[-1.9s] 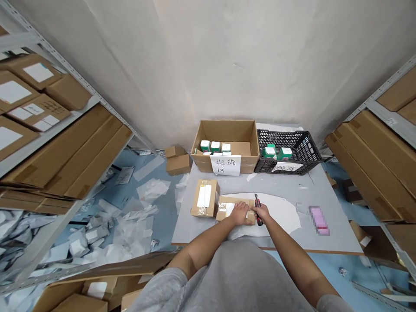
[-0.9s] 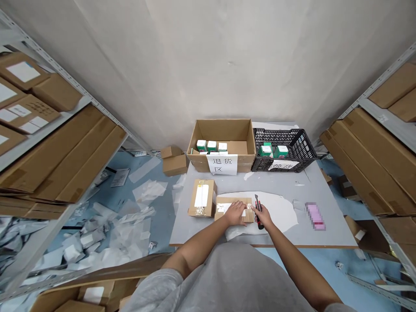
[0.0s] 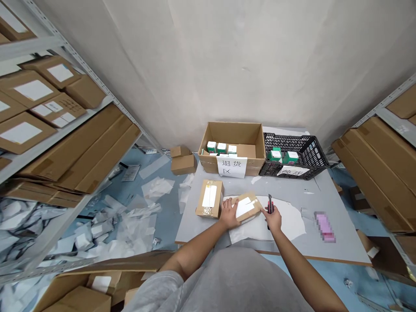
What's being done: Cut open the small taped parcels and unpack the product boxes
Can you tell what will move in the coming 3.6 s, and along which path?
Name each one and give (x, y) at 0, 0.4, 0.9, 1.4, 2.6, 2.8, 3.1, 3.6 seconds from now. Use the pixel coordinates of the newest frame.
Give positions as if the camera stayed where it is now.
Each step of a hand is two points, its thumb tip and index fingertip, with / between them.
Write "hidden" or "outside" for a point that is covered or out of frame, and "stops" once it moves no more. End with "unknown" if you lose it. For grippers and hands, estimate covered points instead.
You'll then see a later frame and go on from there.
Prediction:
red and black utility knife: (270, 211) (261, 210) (264, 221) (269, 209) (264, 214) (264, 212) (265, 213) (266, 217)
left hand: (240, 223)/(238, 199) (242, 213)/(235, 202) (237, 217)/(249, 200) (246, 208)/(242, 192) (251, 210)/(249, 197) (251, 209)/(253, 198) (251, 208)/(256, 201) (255, 208)/(258, 198)
right hand: (260, 208)/(265, 209) (252, 207)/(255, 204) (255, 220)/(262, 219) (261, 207)/(266, 207) (256, 211)/(260, 211) (256, 212)/(260, 211) (257, 211)/(262, 212) (262, 213)/(264, 215)

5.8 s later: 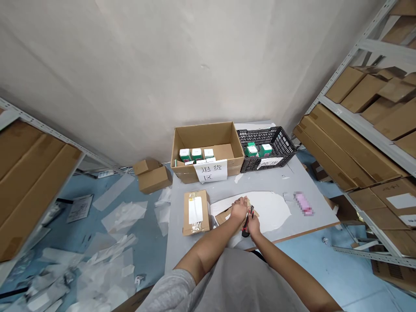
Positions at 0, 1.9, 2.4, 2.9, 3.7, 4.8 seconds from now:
small taped cardboard parcel: (233, 217) (234, 218) (235, 217) (235, 218) (232, 203) (233, 203)
red and black utility knife: (248, 223) hidden (257, 209) (255, 209) (261, 211) (259, 213)
left hand: (247, 207)/(245, 197) (248, 208)/(246, 197) (252, 222)/(248, 204) (253, 227)/(248, 212) (246, 210)/(246, 205) (248, 208)/(247, 205)

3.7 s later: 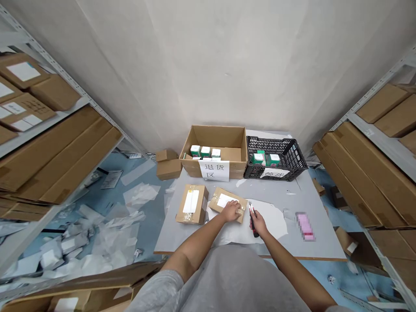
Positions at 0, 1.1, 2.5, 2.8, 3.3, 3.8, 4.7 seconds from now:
red and black utility knife: (253, 220) (252, 222) (249, 226) (248, 229) (245, 224) (246, 225) (250, 218)
right hand: (249, 209)/(250, 215) (248, 216)/(247, 219) (246, 217)/(246, 220) (245, 218)/(245, 222) (244, 213)/(244, 217) (244, 215)/(245, 219) (246, 211)/(245, 214)

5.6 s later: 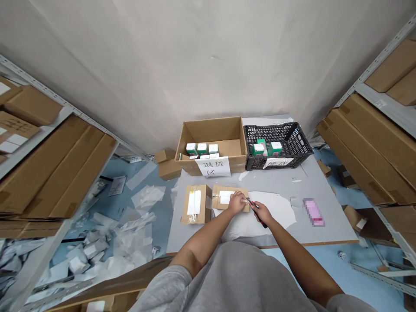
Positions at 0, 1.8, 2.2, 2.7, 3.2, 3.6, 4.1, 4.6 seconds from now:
red and black utility knife: (256, 211) hidden (253, 213) (251, 218) (251, 215) (252, 215) (254, 205) (248, 195)
left hand: (246, 202)/(246, 201) (241, 211)/(240, 187) (240, 211)/(240, 188) (240, 211)/(239, 187) (241, 213)/(237, 187) (240, 212)/(237, 186) (244, 205)/(240, 197) (244, 205)/(242, 202)

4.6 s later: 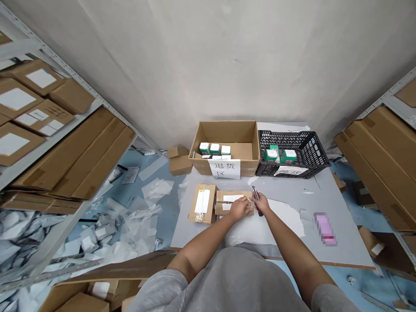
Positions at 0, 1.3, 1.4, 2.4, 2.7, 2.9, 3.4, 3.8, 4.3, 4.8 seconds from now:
small taped cardboard parcel: (233, 203) (239, 200) (240, 202) (243, 213) (243, 212) (244, 216) (243, 207) stops
red and black utility knife: (257, 200) (260, 213) (264, 216) (266, 230) (267, 227) (269, 217) (264, 210) (244, 208) (235, 206) (236, 204)
left hand: (251, 210)/(250, 207) (237, 210)/(229, 194) (238, 212)/(230, 196) unknown
right hand: (249, 197)/(255, 197) (252, 210)/(256, 208) (255, 212)/(259, 211) (258, 230)/(261, 223) (259, 225)/(262, 220) (259, 213)/(264, 216) (258, 205)/(262, 206) (245, 209)/(243, 206) (235, 207)/(233, 205) (236, 206)/(235, 207)

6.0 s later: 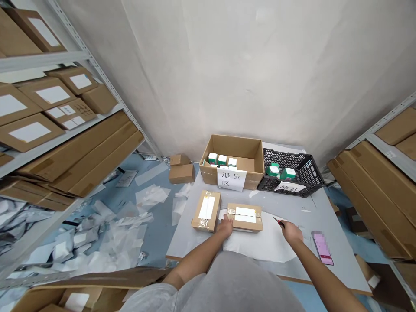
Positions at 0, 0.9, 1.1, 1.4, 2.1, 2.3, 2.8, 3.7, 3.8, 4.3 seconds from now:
red and black utility knife: (281, 224) (264, 224) (263, 223) (264, 225) (263, 234) stops
left hand: (231, 218)/(227, 218) (252, 216)/(254, 206) stops
right hand: (280, 225)/(277, 224) (255, 221)/(260, 219) (255, 221)/(260, 219) (255, 221)/(260, 220) (260, 219)/(261, 227) (261, 217)/(260, 226) (260, 218)/(263, 227) (259, 221)/(261, 226) stops

